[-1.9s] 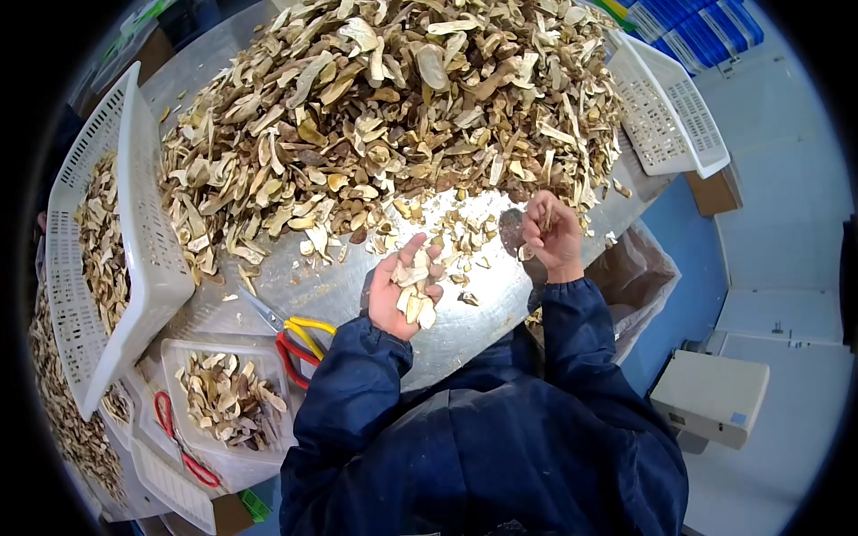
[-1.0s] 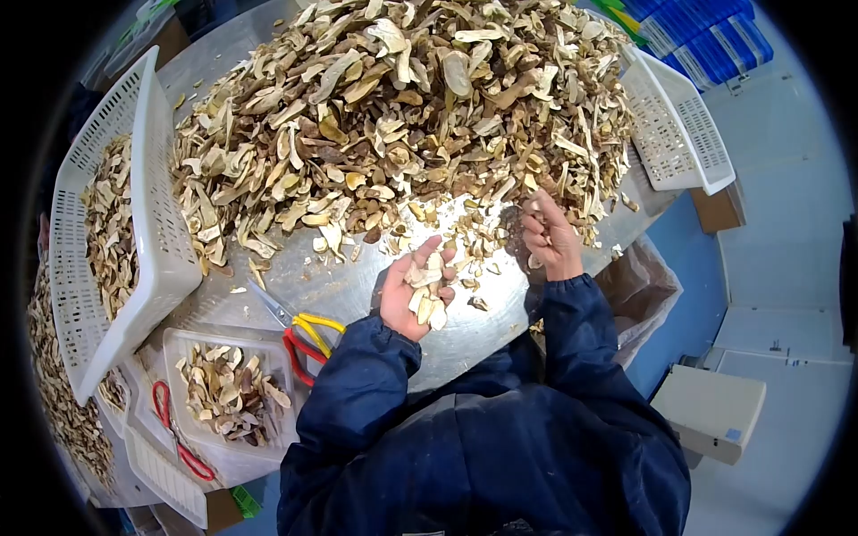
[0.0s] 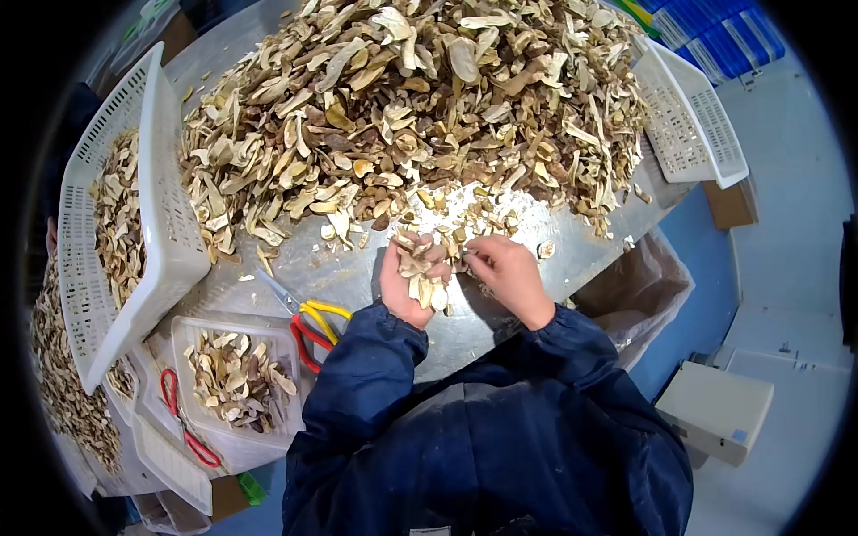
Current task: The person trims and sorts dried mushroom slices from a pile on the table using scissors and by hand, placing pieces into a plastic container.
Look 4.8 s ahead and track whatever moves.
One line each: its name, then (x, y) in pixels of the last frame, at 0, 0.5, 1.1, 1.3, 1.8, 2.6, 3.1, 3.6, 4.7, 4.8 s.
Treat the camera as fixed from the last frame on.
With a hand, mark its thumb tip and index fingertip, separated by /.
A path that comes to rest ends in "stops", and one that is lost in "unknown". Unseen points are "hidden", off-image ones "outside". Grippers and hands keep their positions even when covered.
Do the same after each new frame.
handful of dried mushroom slices: (424, 271) (420, 269) (301, 373) (239, 388) hidden hidden hidden hidden hidden hidden
left hand: (395, 236)/(407, 237) (391, 238)/(413, 241) (254, 359)/(278, 348) (227, 394)/(215, 380) (405, 310)/(400, 278) (439, 234)/(454, 211) (445, 240)/(460, 249) (480, 277)/(477, 296) (431, 224)/(455, 221) (430, 228)/(451, 230)
right hand: (472, 258)/(472, 248) (441, 251)/(452, 249) (501, 229)/(493, 224) (511, 234)/(505, 233) (565, 238)/(562, 222) (493, 213)/(499, 212) (498, 225)/(492, 236) (477, 253)/(477, 274) (517, 192)/(530, 187) (515, 192)/(526, 190)

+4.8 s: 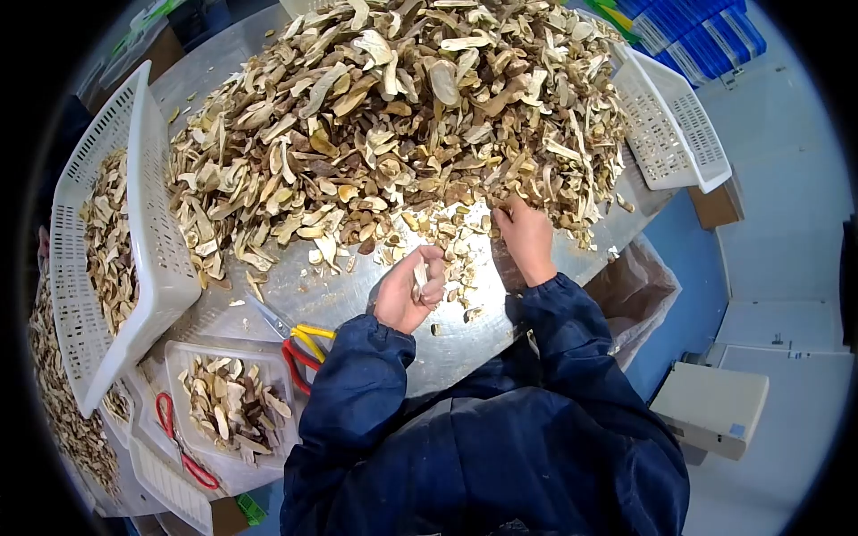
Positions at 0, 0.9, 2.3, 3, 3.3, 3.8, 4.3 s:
handful of dried mushroom slices: (425, 277) (433, 294) (439, 293) (433, 286) (439, 280) (436, 277) (428, 273)
left hand: (415, 251)/(436, 253) (436, 261)/(458, 262) (438, 264)/(461, 267) (426, 258)/(448, 253) (428, 251)/(454, 242) (417, 250)/(447, 242) (414, 250)/(435, 239)
right hand: (498, 211)/(509, 208) (469, 223)/(464, 211) (463, 211)/(467, 208) (476, 227)/(486, 224) (491, 227)/(497, 221) (489, 233)/(488, 226) (469, 281)/(471, 273)

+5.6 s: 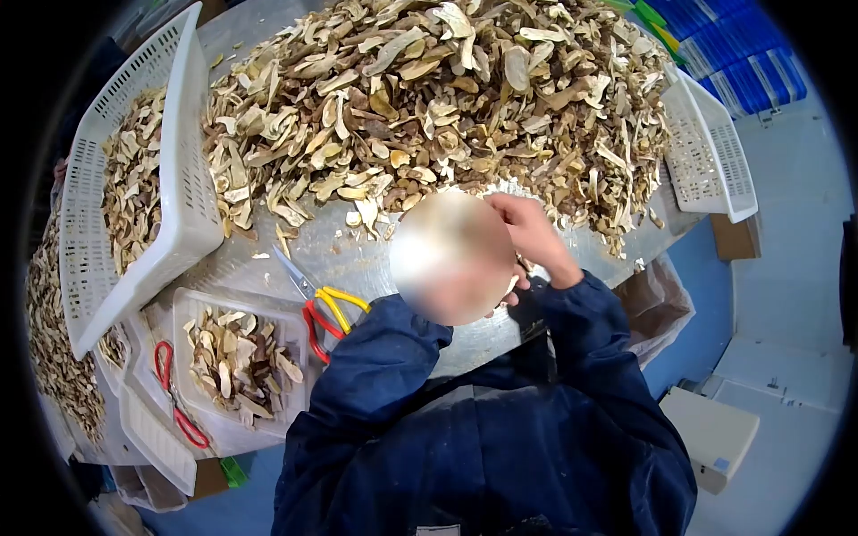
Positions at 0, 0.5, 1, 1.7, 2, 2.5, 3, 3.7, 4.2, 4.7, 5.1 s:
handful of dried mushroom slices: hidden (480, 335) (489, 329) (462, 328) (464, 311) (474, 267) (471, 269) (473, 268) (478, 272) (467, 264) (466, 265)
left hand: (496, 269)/(513, 274) (500, 334)/(504, 348) (511, 316)/(515, 333) (473, 324)/(469, 329) (477, 292)/(475, 302) (479, 243)/(494, 236) (478, 245)/(492, 238) (481, 247)/(495, 236) (483, 243)/(501, 244) (462, 232)/(484, 232) (463, 233)/(484, 232)
right hand: (481, 222)/(479, 215) (474, 216)/(480, 213) (458, 228)/(464, 219) (430, 254)/(431, 231) (520, 261)/(523, 255) (612, 240)/(616, 235) (571, 232)/(566, 227) (551, 222)/(541, 225) (543, 209)/(547, 199) (573, 203)/(566, 209) (581, 198)/(565, 204)

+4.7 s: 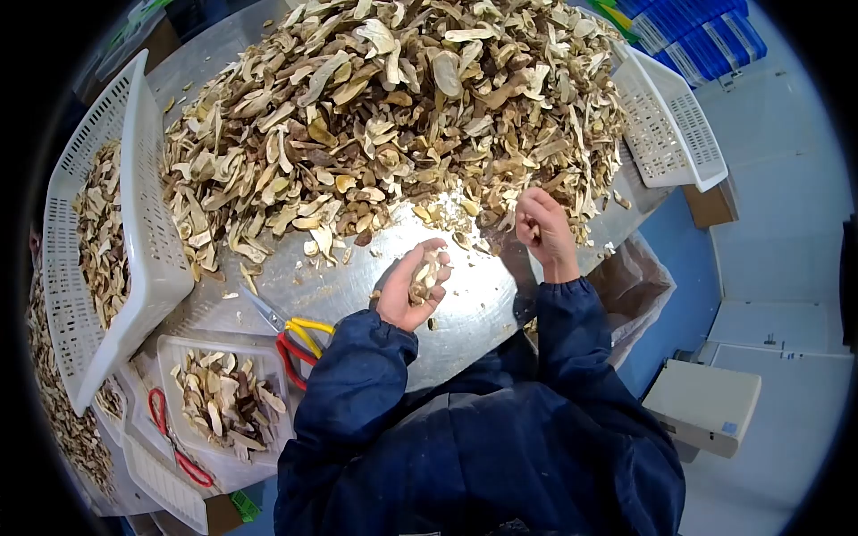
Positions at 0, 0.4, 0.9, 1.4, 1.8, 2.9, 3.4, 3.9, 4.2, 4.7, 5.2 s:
handful of dried mushroom slices: (425, 277) (424, 279) (426, 278) (425, 277) (426, 277) (424, 269) (423, 272) (224, 424) hidden hidden hidden
thin pale mushroom slice: hidden hidden hidden hidden hidden hidden hidden (530, 200) (524, 205) (473, 295) hidden
left hand: (416, 246)/(439, 243) (417, 247)/(438, 243) (419, 247)/(440, 243) (416, 246)/(439, 242) (416, 247)/(439, 243) (399, 244)/(424, 234) (397, 249)/(422, 234) (190, 432)/(190, 402) (207, 415)/(201, 398) (475, 306)/(472, 300) (453, 271)/(451, 282)
right hand: (524, 200)/(518, 207) (532, 193)/(517, 202) (487, 214)/(485, 219) (470, 208)/(478, 207) (473, 192)/(477, 191) (460, 241)/(458, 230) (519, 213)/(521, 218) (537, 210)/(529, 209) (529, 213)/(520, 213) (483, 299)/(483, 296) (560, 230)/(565, 223)

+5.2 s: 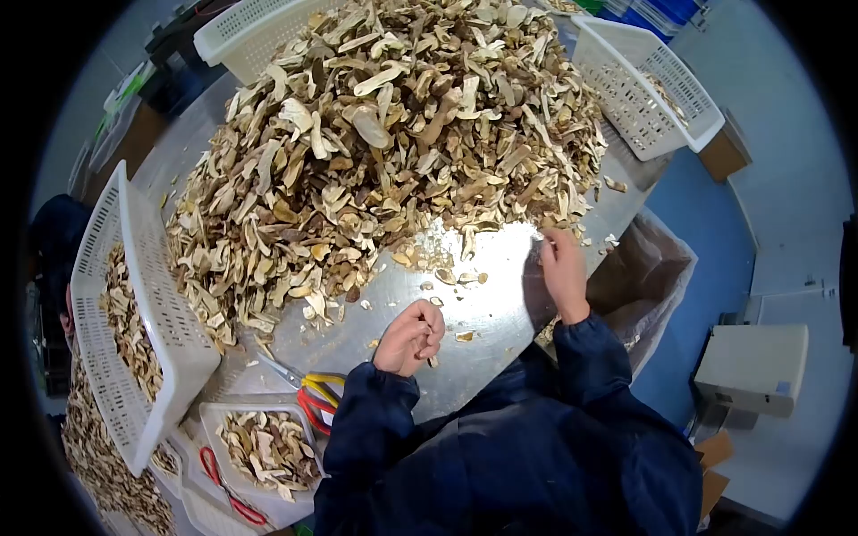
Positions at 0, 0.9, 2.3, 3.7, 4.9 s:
handful of dried mushroom slices: hidden hidden hidden (414, 334) (430, 344)
left hand: (427, 316)/(429, 325) (429, 313)/(436, 307) (431, 313)/(433, 322) (414, 310)/(428, 291) (430, 313)/(460, 315)
right hand: (542, 242)/(548, 231) (449, 313)/(450, 317) (457, 313)/(456, 303) (510, 243)/(495, 218) (471, 275)/(472, 271)

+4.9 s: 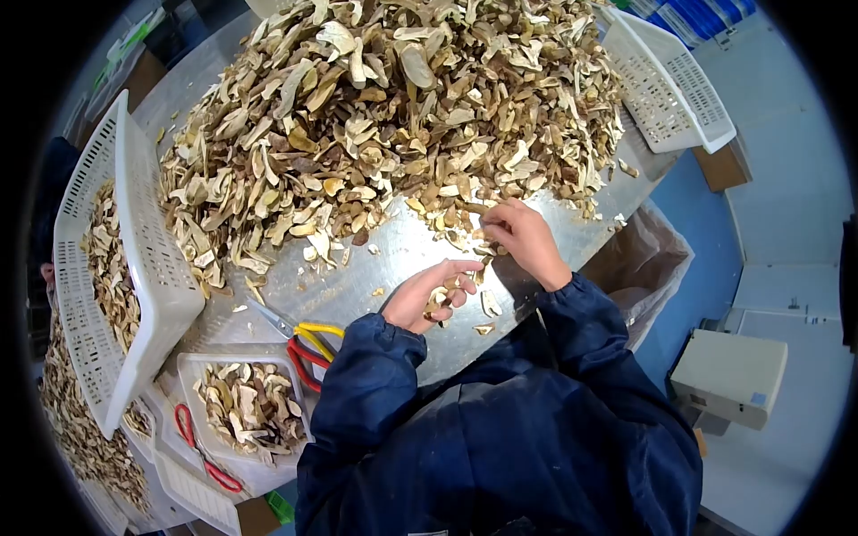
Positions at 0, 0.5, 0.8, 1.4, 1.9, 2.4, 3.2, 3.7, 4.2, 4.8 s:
long white mushroom slice: hidden hidden hidden (455, 186) (455, 186) (455, 186) (455, 186) (455, 186) (457, 201) (444, 271)
left hand: (448, 261)/(476, 268) (442, 254)/(476, 268) (453, 269)/(468, 281) (444, 258)/(464, 243) (457, 268)/(470, 270) (439, 259)/(459, 266) (446, 264)/(463, 276) (448, 263)/(469, 269) (441, 258)/(459, 254) (416, 242)/(463, 244)
right hand: (490, 229)/(491, 225) (482, 242)/(481, 235) (484, 210)/(490, 206) (485, 216)/(482, 218) (476, 214)/(475, 209) (462, 217)/(468, 219) (450, 223)/(440, 212) (479, 195)/(474, 177) (486, 210)/(490, 208) (461, 213)/(462, 200)

